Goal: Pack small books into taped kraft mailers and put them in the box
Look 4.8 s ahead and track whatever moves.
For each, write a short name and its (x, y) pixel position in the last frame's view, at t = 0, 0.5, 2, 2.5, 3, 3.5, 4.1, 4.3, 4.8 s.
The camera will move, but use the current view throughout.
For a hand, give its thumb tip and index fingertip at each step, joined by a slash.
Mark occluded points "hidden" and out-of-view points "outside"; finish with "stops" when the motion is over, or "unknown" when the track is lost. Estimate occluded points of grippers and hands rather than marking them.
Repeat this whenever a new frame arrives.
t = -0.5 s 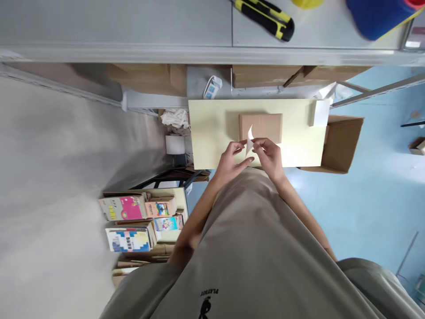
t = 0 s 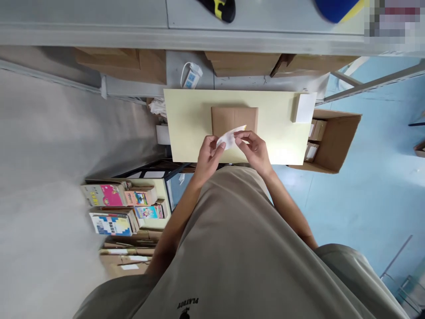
white adhesive label: (230, 137) (238, 141) (234, 125) stops
left hand: (224, 143)/(220, 142) (223, 138)/(224, 141) (222, 121)/(221, 125) stops
right hand: (235, 137)/(235, 139) (254, 137)/(254, 142) (250, 124)/(248, 127) (250, 124)/(249, 126) (247, 126)/(246, 125) (240, 127)/(240, 127) (231, 123)/(231, 124) (230, 120)/(229, 122) (228, 123)/(229, 126)

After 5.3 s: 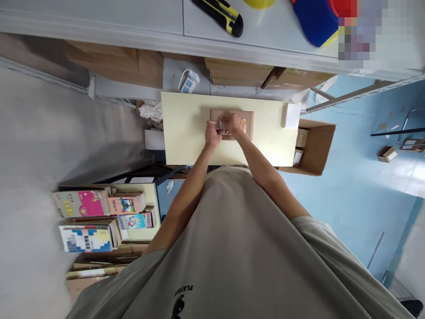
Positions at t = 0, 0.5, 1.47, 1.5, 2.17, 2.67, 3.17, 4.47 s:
taped kraft mailer: (232, 123) (232, 123) (237, 136) (237, 137) (237, 148) (261, 158) (291, 160) (331, 149)
white adhesive label: (230, 127) (230, 127) (237, 136) (237, 137) (237, 150) (259, 159) (290, 162) (331, 149)
left hand: (223, 127)/(219, 123) (221, 133)/(218, 124) (214, 133)/(213, 130) (215, 134)/(214, 132) (219, 143)/(219, 142) (247, 150)/(245, 145) (277, 159)/(273, 153) (312, 152)/(311, 141)
right hand: (220, 117)/(225, 127) (230, 133)/(233, 133) (259, 137)/(257, 142) (258, 138)/(257, 143) (251, 155)/(252, 154) (271, 171)/(267, 168) unknown

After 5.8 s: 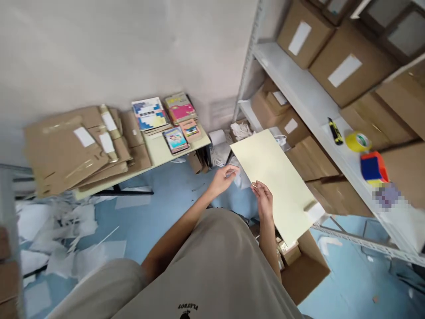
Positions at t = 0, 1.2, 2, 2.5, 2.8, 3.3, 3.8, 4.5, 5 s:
flat cardboard blank with white sticker: (63, 151) (63, 151) (63, 151) (60, 156) (33, 153) (53, 145) (57, 147) (94, 135) (88, 136)
left hand: (238, 173)/(239, 172) (189, 133)/(186, 135) (164, 129)/(163, 130) (103, 163)/(94, 160) (55, 167)/(54, 166) (67, 163)/(62, 159) (76, 161)/(76, 157) (125, 159)/(122, 149) (160, 145)/(161, 141)
right hand: (257, 184)/(255, 182) (193, 128)/(196, 129) (189, 125)/(189, 127) (115, 151)/(114, 152) (108, 158)/(110, 159) (112, 160)/(111, 162) (140, 122)/(142, 124) (108, 138)/(114, 141) (169, 128)/(171, 129)

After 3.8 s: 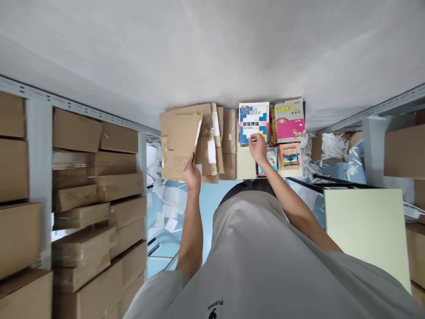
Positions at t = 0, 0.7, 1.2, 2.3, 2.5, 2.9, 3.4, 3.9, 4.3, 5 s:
flat cardboard blank with white sticker: (181, 144) (206, 142) (202, 141) stops
small peach book with tree cover: (290, 158) (290, 158) (290, 158) (292, 157) (300, 159) (332, 190) (355, 236) (398, 254) outside outside
left hand: (191, 164)/(190, 158) (223, 173)/(223, 162) (255, 166)/(255, 158) (290, 169)/(287, 161) (295, 169)/(291, 163) (325, 185)/(315, 187) (345, 228)/(332, 225) (400, 256)/(376, 244) outside/(423, 273) outside
right hand: (246, 137)/(247, 138) (217, 149)/(219, 150) (271, 151)/(271, 149) (300, 160)/(297, 158) (306, 163)/(305, 162) (341, 201)/(333, 196) (369, 255)/(355, 247) (414, 274)/(402, 261) outside/(421, 283) outside

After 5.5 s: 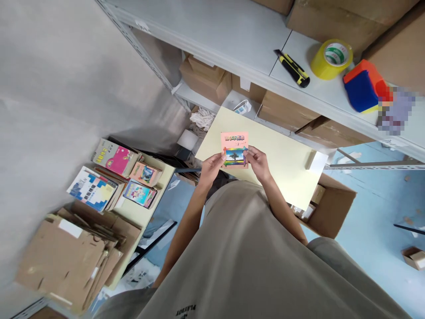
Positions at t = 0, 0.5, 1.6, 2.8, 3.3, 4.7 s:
small peach book with tree cover: (234, 150) (235, 150) (243, 154) (236, 163) (232, 167) (220, 126)
left hand: (226, 155)/(227, 156) (238, 159)/(238, 156) (237, 159)/(231, 150) (227, 165)/(224, 158) (217, 159)/(222, 162) (216, 142)/(221, 137)
right hand: (243, 150)/(238, 149) (231, 156)/(232, 149) (248, 154)/(243, 153) (248, 159)/(244, 155) (247, 158)/(243, 165) (232, 140)/(236, 140)

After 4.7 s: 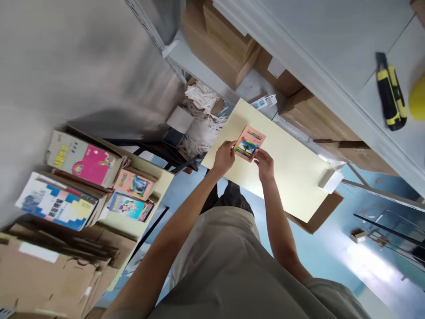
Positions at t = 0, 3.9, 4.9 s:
small peach book with tree cover: (250, 143) (242, 134) (242, 134)
white foam wrapping sheet: hidden (176, 120) (170, 128)
left hand: (233, 151)/(238, 144) (172, 138)/(169, 139) (159, 129)/(159, 134)
right hand: (254, 153)/(256, 151) (176, 105)/(188, 106) (192, 96)/(201, 86)

